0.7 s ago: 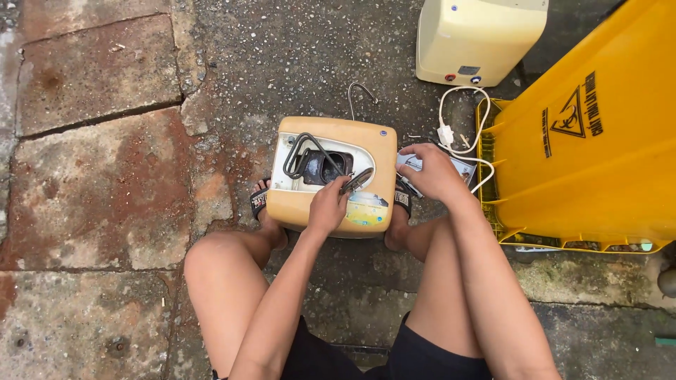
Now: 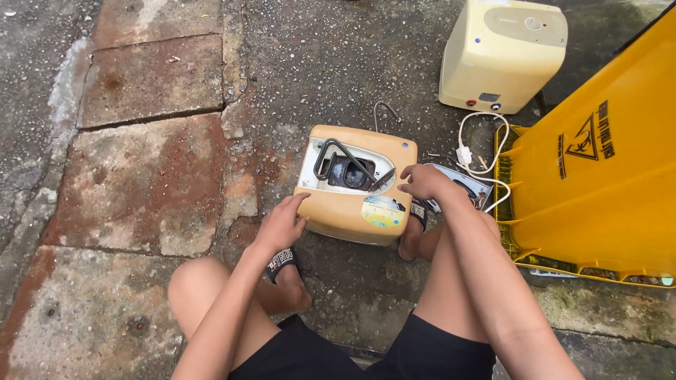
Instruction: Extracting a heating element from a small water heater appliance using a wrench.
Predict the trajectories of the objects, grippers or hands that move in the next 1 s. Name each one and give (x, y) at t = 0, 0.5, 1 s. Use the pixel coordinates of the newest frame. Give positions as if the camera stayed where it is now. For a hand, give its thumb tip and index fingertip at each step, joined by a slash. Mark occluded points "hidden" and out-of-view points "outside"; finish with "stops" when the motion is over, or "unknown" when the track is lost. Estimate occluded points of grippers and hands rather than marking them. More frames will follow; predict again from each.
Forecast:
dark looped heating element: (334, 154) (333, 151) (354, 84)
metal plier wrench: (382, 179) (383, 150) (384, 119)
left hand: (306, 222)/(310, 199) (307, 196)/(311, 178) (335, 187)/(336, 188)
right hand: (400, 189)/(401, 181) (365, 183)/(371, 174) (380, 131)/(384, 135)

